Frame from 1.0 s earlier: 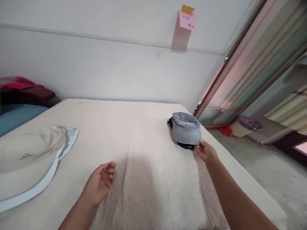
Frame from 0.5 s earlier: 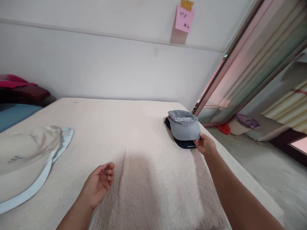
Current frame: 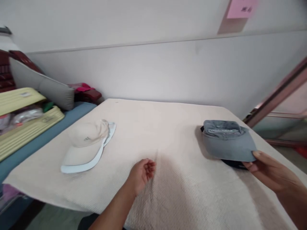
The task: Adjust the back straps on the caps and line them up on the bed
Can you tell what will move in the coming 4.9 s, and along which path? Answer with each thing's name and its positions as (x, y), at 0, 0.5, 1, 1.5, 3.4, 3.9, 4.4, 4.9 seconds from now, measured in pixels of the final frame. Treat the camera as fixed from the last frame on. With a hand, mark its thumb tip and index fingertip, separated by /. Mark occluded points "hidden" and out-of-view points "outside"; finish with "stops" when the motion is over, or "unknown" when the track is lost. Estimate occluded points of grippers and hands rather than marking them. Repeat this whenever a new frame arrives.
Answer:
gray "Always" baseball cap: (227, 139) (163, 170) (157, 171) hidden (148, 184) (155, 183) (159, 184) (153, 181)
navy baseball cap: (233, 164) (233, 164) (233, 164) (198, 133) (216, 143) (232, 150) (232, 147) (231, 144)
left hand: (149, 159)/(151, 161) (148, 155)/(150, 153) (140, 153)/(147, 151) unknown
right hand: (250, 153)/(256, 149) (209, 171)/(208, 167) (250, 164)/(259, 167) (224, 158)/(226, 166) (231, 167)/(237, 170) (237, 173)/(242, 173) unknown

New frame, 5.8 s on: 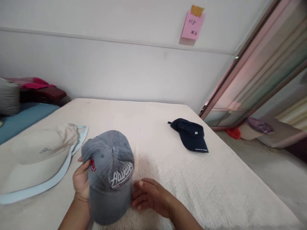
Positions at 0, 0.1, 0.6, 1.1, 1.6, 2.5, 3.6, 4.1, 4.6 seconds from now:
gray "Always" baseball cap: (110, 174) (108, 173) (134, 155) (144, 147) (135, 157) (136, 157) (170, 107) (179, 130) (175, 132)
navy baseball cap: (191, 134) (191, 134) (191, 134) (191, 134) (191, 134) hidden (200, 132) stops
left hand: (92, 162)/(92, 154) (90, 162)/(92, 155) (100, 156)/(102, 147) (133, 158)/(138, 152) (132, 159)/(131, 152) (134, 159)/(132, 153) (136, 163)/(141, 164) (134, 164)/(137, 164) (99, 165)/(98, 164)
right hand: (141, 181)/(136, 186) (140, 182)/(136, 187) (158, 163)/(157, 160) (164, 155)/(162, 154) (202, 151)/(203, 152) unknown

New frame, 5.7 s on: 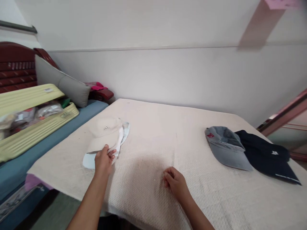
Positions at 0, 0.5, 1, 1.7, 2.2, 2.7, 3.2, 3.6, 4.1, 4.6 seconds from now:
beige baseball cap: (104, 133) (163, 140) (172, 198) (165, 221) (169, 222) (167, 228) outside outside outside outside
left hand: (110, 145)/(109, 146) (159, 170)/(163, 169) (146, 159)/(159, 165) (164, 195)/(168, 197) (169, 181)/(172, 180) (170, 186)/(172, 182) (171, 191)/(173, 194) (174, 191)/(171, 198) (174, 195)/(175, 199) (175, 194)/(175, 196)
right hand: (165, 174)/(165, 177) (193, 160)/(180, 156) (210, 192)/(196, 179) (198, 199)/(191, 187) (196, 175)/(193, 177) (186, 184)/(184, 190) (184, 188)/(182, 192) (183, 192)/(185, 198) (182, 195)/(186, 201) (182, 195)/(188, 202)

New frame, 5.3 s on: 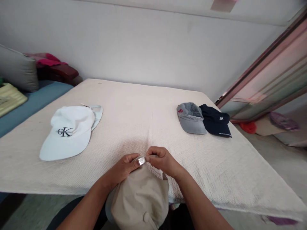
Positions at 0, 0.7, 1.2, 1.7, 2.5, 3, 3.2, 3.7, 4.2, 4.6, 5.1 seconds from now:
left hand: (144, 161)/(144, 166) (143, 163)/(145, 165) (143, 163)/(148, 164) (144, 163)/(147, 166) (141, 163)/(143, 165) (143, 168)/(142, 172) (144, 173)/(142, 171) (145, 171)/(146, 172) (140, 162)/(145, 173) (143, 166)/(145, 171) (143, 164)/(145, 170)
right hand: (146, 158)/(149, 161) (145, 160)/(146, 159) (146, 156)/(142, 157) (145, 161)/(144, 160) (149, 161)/(151, 167) (147, 165)/(150, 171) (146, 165)/(148, 169) (142, 168)/(142, 164) (142, 169)/(144, 166) (147, 165)/(144, 162) (145, 164)/(143, 161)

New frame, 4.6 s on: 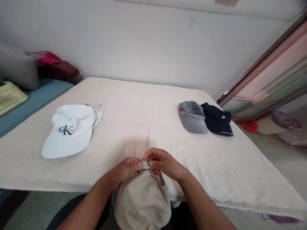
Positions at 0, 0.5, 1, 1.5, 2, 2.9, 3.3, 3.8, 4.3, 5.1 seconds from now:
beige baseball cap: (142, 200) (142, 199) (142, 199) (146, 195) (129, 160) (165, 105) (168, 112) stops
white CK baseball cap: (70, 130) (70, 130) (70, 130) (70, 130) (70, 130) (70, 130) (70, 130) (70, 130) (62, 131) (108, 149)
left hand: (144, 164)/(147, 170) (145, 163)/(146, 168) (144, 162)/(147, 169) (142, 158)/(148, 162) (97, 135)/(105, 127) (119, 135)/(123, 134) (120, 139)/(120, 138) (91, 140)/(88, 141) (78, 141)/(75, 142) (87, 135)/(103, 131)
right hand: (148, 164)/(146, 160) (146, 163)/(144, 159) (146, 161)/(145, 158) (149, 151)/(149, 149) (158, 141)/(150, 147) (174, 117)/(176, 115) (177, 123)/(180, 124) (121, 139)/(121, 138) (81, 138)/(87, 137) (135, 149)/(133, 144)

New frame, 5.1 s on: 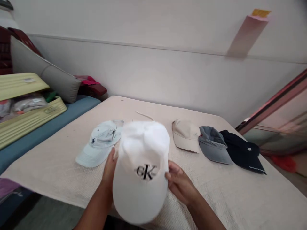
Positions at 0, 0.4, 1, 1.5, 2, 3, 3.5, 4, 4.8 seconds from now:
white CK baseball cap: (142, 169) (167, 197) (189, 215) (189, 217) (190, 224) (191, 227) (189, 228) (189, 228) outside
left hand: (120, 151)/(131, 148) (151, 177)/(154, 170) (166, 173)/(172, 175) (169, 176)/(172, 173) (172, 181)/(175, 183) (174, 183)/(175, 186) (172, 183)/(174, 185) (172, 184)/(174, 187) (173, 190)/(173, 199)
right hand: (166, 174)/(161, 168) (183, 204)/(174, 186) (195, 171)/(193, 176) (196, 171)/(196, 178) (188, 180)/(190, 187) (189, 185)/(188, 189) (187, 184)/(186, 188) (187, 189)/(184, 192) (188, 193)/(186, 196)

